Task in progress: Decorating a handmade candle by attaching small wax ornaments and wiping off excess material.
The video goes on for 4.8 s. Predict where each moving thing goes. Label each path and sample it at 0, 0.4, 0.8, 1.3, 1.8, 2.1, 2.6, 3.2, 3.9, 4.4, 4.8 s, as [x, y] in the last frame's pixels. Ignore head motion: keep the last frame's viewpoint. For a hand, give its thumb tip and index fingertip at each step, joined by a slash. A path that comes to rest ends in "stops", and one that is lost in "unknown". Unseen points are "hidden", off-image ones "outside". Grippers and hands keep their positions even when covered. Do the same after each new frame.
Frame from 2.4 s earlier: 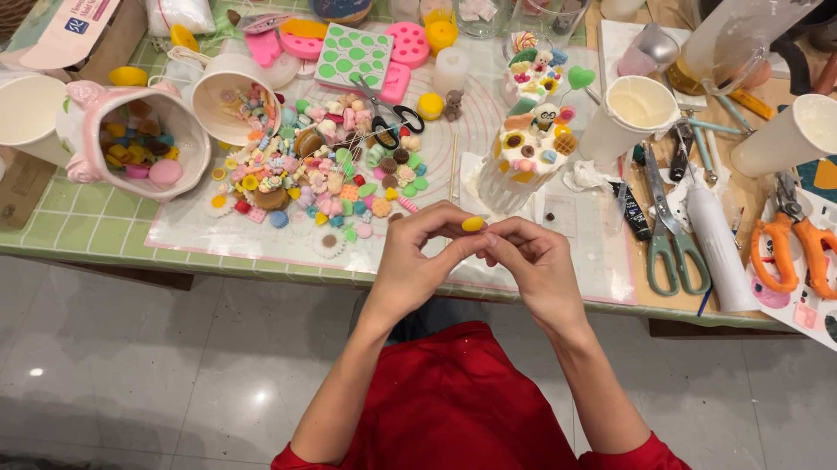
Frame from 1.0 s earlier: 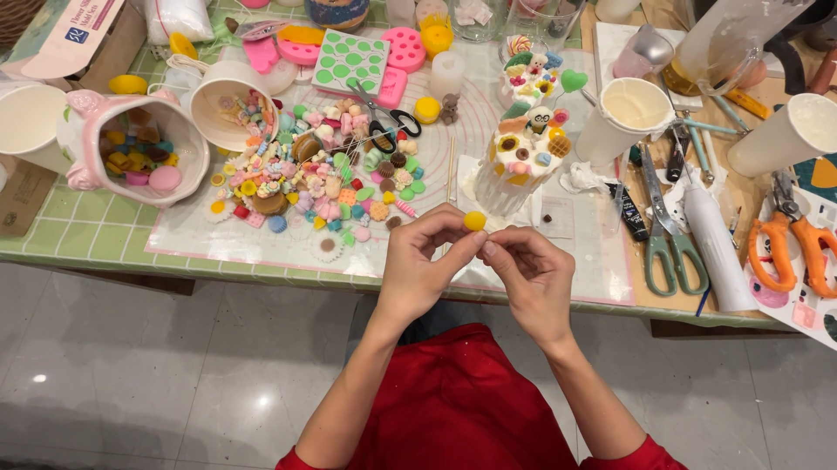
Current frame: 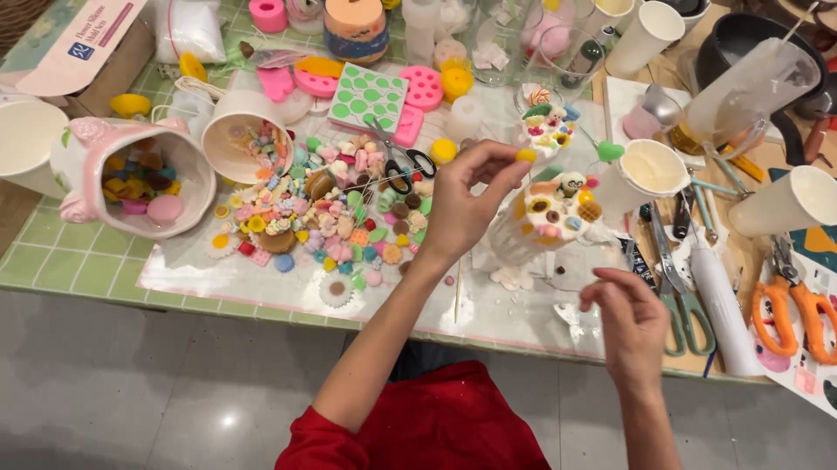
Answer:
yellow wax balloon ornament: [526, 155] [532, 165] [533, 169] [538, 173] [539, 174] [541, 174] [543, 176] [550, 179] [539, 172] stops
left hand: [522, 168]/[521, 161] [528, 177]/[527, 170] [533, 181]/[530, 174] [536, 183]/[535, 177] [538, 183]/[537, 177] [539, 185]/[537, 178] [541, 185]/[536, 178] [542, 180]/[544, 158] [548, 182]/[549, 168] [502, 113]/[487, 123] [550, 183]/[533, 166]
right hand: [605, 289]/[595, 273] [617, 289]/[604, 273] [611, 296]/[599, 281] [607, 295]/[595, 282] [610, 296]/[597, 283] [611, 296]/[597, 283] [613, 298]/[600, 285] [623, 300]/[608, 288] [629, 302]/[615, 289] [628, 298]/[613, 286] [620, 297]/[605, 286]

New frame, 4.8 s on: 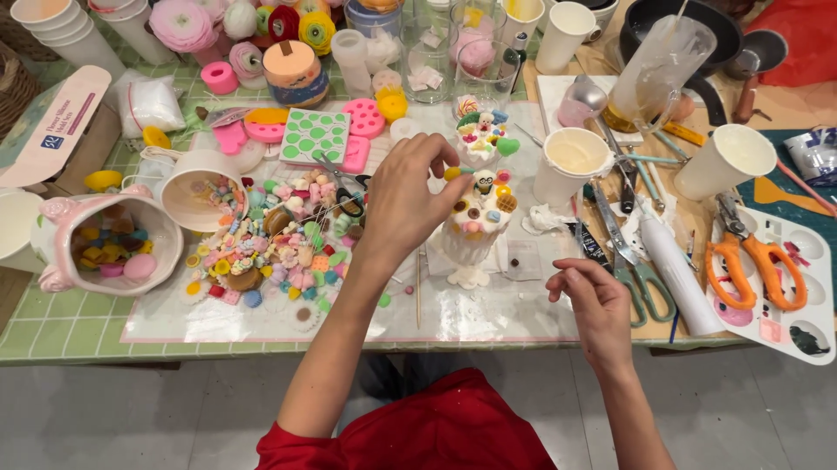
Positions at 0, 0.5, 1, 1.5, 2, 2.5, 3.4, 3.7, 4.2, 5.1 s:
left hand: [466, 179]/[447, 167] [453, 173]/[445, 165] [450, 176]/[449, 170] [448, 176]/[445, 169] [447, 181]/[447, 167] [444, 176]/[445, 158] [380, 276]/[366, 269] [381, 259]/[370, 246] [392, 260]/[373, 241] [403, 280]/[381, 268]
right hand: [571, 273]/[557, 265] [574, 275]/[559, 268] [572, 275]/[557, 267] [573, 273]/[558, 267] [575, 274]/[559, 266] [571, 274]/[555, 266] [522, 304]/[542, 268] [514, 296]/[533, 245] [505, 297]/[527, 249] [537, 319]/[565, 276]

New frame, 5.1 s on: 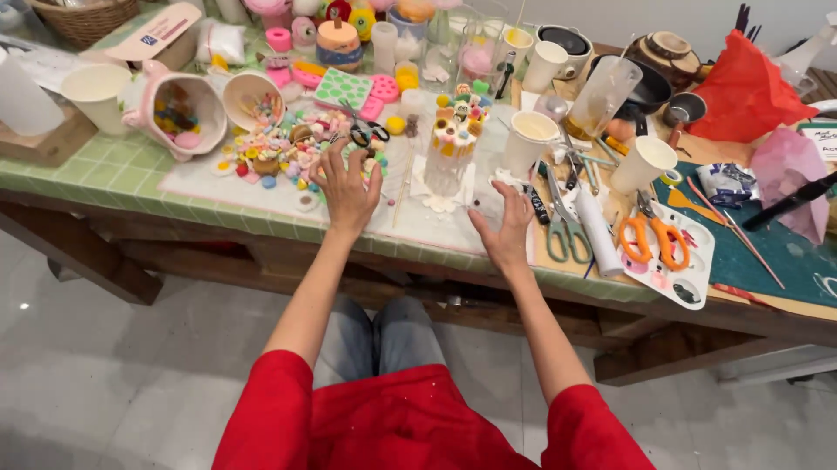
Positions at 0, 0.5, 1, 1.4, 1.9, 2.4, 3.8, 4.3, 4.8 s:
right hand: [471, 215]/[494, 186] [463, 217]/[484, 190] [460, 220]/[482, 193] [460, 219]/[482, 191] [459, 219]/[479, 194] stops

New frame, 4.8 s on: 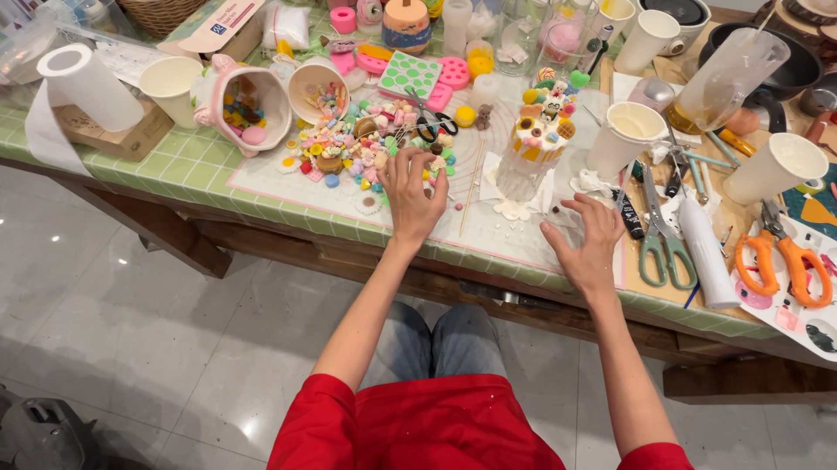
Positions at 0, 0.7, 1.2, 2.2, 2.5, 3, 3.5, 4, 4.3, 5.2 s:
yellow wax balloon ornament: [530, 95] [530, 95] [530, 95] [530, 95] [530, 95] [525, 96] [525, 91] hidden hidden [606, 28]
decorated yellow and white cake candle: [540, 136] [540, 136] [540, 136] [540, 136] [538, 137] [535, 137] [535, 134] [528, 109] [557, 101] [618, 109]
left hand: [442, 172]/[432, 160] [443, 173]/[432, 159] [491, 183]/[459, 141] [526, 153]/[515, 112] [535, 165]/[511, 102] [549, 166]/[520, 98] [547, 160]/[533, 107] [522, 111]/[525, 99] [542, 97]/[555, 95] [635, 119]/[620, 82]
right hand: [544, 228]/[564, 206] [543, 229]/[565, 206] [543, 227]/[566, 207] [545, 227]/[566, 207] [545, 226]/[566, 207] [544, 225]/[565, 207] [544, 225]/[565, 206] [554, 217]/[569, 202] [611, 160]/[558, 156] [658, 138]/[583, 122]

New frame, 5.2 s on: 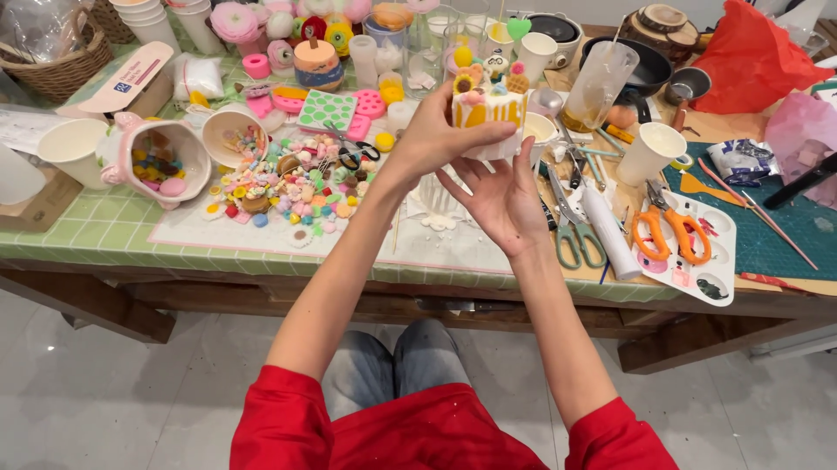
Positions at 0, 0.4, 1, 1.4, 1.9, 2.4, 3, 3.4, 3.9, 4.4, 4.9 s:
yellow wax balloon ornament: [463, 56] [450, 75] [452, 77] [450, 84] [477, 94] [496, 104] [528, 105] [516, 121] [411, 115] [230, 78] outside
decorated yellow and white cake candle: [489, 120] [482, 125] [483, 126] [484, 128] [498, 145] [513, 158] [530, 159] [520, 167] [416, 158] [251, 124] outside
left hand: [505, 127]/[493, 98] [502, 128]/[487, 108] [505, 131]/[487, 108] [506, 133]/[479, 110] [520, 163]/[497, 118] [488, 157]/[473, 107] [497, 196]/[482, 137] [449, 196]/[431, 146] outside outside outside
right hand: [534, 140]/[475, 135] [483, 168]/[502, 131] [489, 163]/[510, 125] [485, 169]/[519, 126] [562, 151]/[494, 134] [567, 145]/[503, 131] [584, 158]/[500, 148] [569, 173]/[494, 154] [454, 162]/[400, 151] [272, 114]/[243, 116] outside

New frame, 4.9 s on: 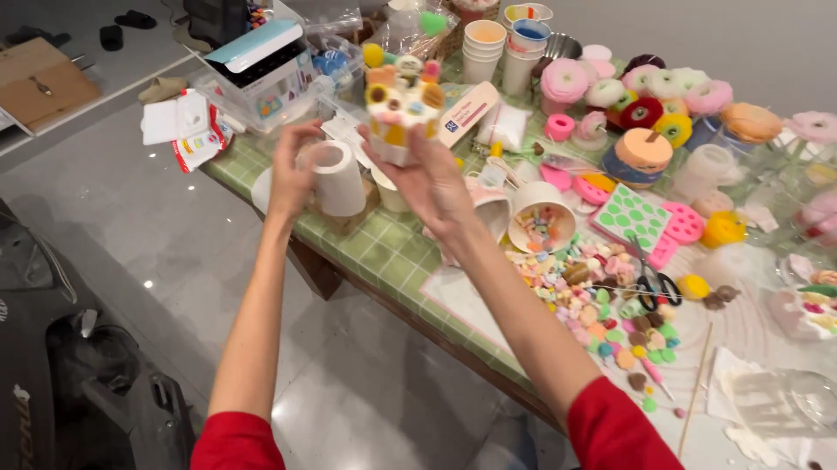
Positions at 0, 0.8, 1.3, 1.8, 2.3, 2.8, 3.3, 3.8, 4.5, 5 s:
yellow wax balloon ornament: [373, 55] [312, 54] [311, 60] [325, 53] [808, 316] outside outside outside outside outside
decorated yellow and white cake candle: [403, 120] [338, 112] [338, 113] [354, 120] [776, 399] outside outside outside outside outside
white tissue sheet: [264, 192] [309, 243] [312, 248] [316, 310] [628, 457] outside outside outside outside outside
left hand: [337, 160]/[322, 142] [298, 190]/[299, 182] [308, 199]/[307, 201] [303, 296]/[279, 264] [562, 402]/[565, 385] outside outside outside outside outside
right hand: [425, 131]/[393, 105] [344, 115]/[329, 99] [344, 115]/[331, 102] [384, 126]/[340, 112] outside/[694, 339] outside outside outside outside outside

